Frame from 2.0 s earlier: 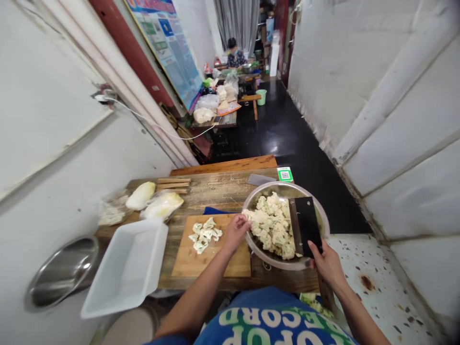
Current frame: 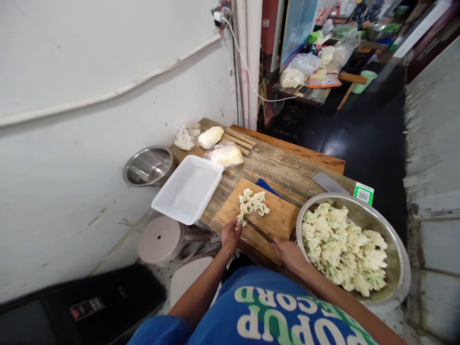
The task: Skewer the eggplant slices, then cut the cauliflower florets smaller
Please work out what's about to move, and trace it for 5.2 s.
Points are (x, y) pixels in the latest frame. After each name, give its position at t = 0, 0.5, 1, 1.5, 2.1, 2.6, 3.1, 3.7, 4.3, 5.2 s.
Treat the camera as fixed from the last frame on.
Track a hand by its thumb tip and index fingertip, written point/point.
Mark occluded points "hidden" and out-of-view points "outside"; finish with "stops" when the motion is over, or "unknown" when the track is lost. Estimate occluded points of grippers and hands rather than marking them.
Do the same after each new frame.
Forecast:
black cleaver with wooden handle: (261, 232) (259, 234) (258, 232) (259, 235) (256, 235) (256, 235) (269, 234) (278, 217) (272, 218) (267, 218)
left hand: (241, 224)/(240, 219) (241, 223)/(241, 220) (238, 225)/(240, 219) (237, 226)/(238, 220) (236, 226)/(238, 221) (235, 227)/(236, 220) (237, 226)/(233, 215) (243, 227)/(246, 194) (249, 225)/(254, 194) unknown
right hand: (274, 244)/(274, 245) (273, 246)/(270, 243) (269, 242)/(269, 244) (271, 247)/(271, 246) (268, 248)/(267, 248) (266, 246)/(267, 246) (277, 244)/(277, 246) (280, 225)/(278, 227) (274, 225)/(272, 225) (266, 224)/(268, 226)

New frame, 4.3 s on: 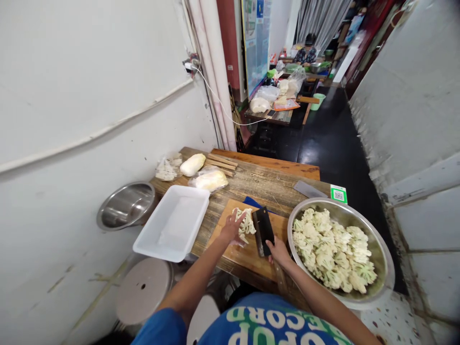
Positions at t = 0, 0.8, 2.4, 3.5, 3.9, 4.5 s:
black cleaver with wooden handle: (264, 234) (259, 234) (376, 242) (359, 256) (281, 252) (277, 262)
pile of cut cauliflower pieces: (246, 223) (247, 226) (364, 228) hidden hidden hidden
fan-shaped cauliflower floret: hidden hidden hidden (288, 226) (258, 245) (254, 247)
right hand: (267, 240)/(266, 241) (259, 241)/(262, 243) (384, 249)/(377, 251) (369, 273)/(362, 278) (297, 274)/(295, 274) (293, 283)/(292, 282)

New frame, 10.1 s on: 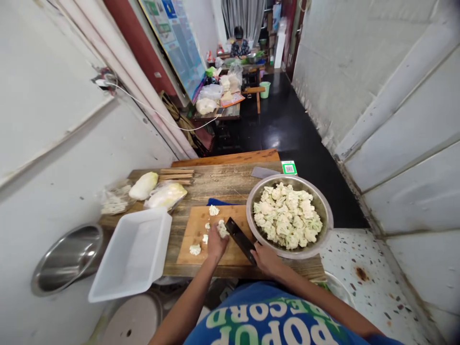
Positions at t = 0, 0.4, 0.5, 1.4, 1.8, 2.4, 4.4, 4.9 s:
black cleaver with wooden handle: (241, 241) (284, 216) (303, 212) (272, 232) (247, 246) (246, 243) (368, 247) (370, 258)
cauliflower floret: hidden hidden hidden (232, 232) (222, 237) (223, 236) (234, 240) (234, 240)
right hand: (253, 250)/(254, 252) (293, 228)/(292, 232) (311, 224)/(309, 228) (283, 243)/(283, 249) (261, 259)/(263, 261) (259, 256)/(261, 259) (371, 268)/(367, 272) (366, 275)/(364, 288)

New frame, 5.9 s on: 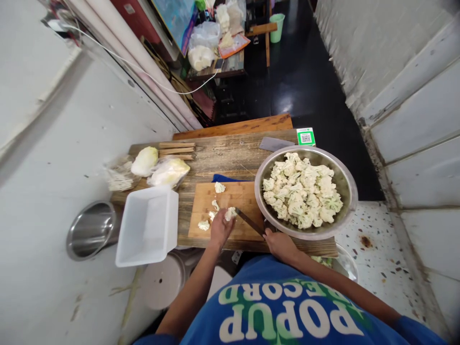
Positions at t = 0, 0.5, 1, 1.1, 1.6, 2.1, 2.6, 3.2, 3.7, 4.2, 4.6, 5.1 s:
black cleaver with wooden handle: (252, 223) (248, 223) (246, 221) (248, 223) (249, 224) (243, 230) (244, 232) (243, 230) (244, 231) (242, 231) (245, 225) (244, 229)
cauliflower floret: (230, 214) (230, 214) (229, 214) (229, 214) (227, 219) (225, 222) (226, 222) (225, 223) (225, 220) (227, 220) (221, 220) (222, 225)
left hand: (231, 217)/(229, 210) (230, 216)/(231, 211) (230, 217)/(230, 211) (228, 217)/(229, 212) (227, 223)/(225, 216) (222, 226)/(220, 224) (224, 225)/(224, 219) (225, 225)/(225, 221) (222, 224)/(222, 218) (223, 225)/(225, 220) (219, 224)/(218, 217) (223, 231)/(220, 221)
right hand: (265, 236)/(267, 238) (262, 235)/(264, 236) (261, 234)/(261, 235) (260, 232)/(262, 233) (262, 233)/(264, 234) (258, 242)/(261, 241) (263, 244)/(260, 241) (257, 240)/(258, 240) (258, 241)/(259, 240) (256, 240)/(256, 239) (258, 234)/(260, 235) (257, 239)/(260, 239)

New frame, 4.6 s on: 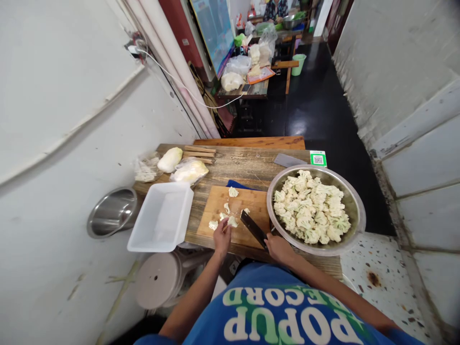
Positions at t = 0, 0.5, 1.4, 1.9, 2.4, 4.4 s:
right hand: (266, 240)/(267, 242) (265, 245)/(267, 246) (266, 249)/(267, 250) (268, 251)/(264, 249) (269, 252)/(265, 250) unknown

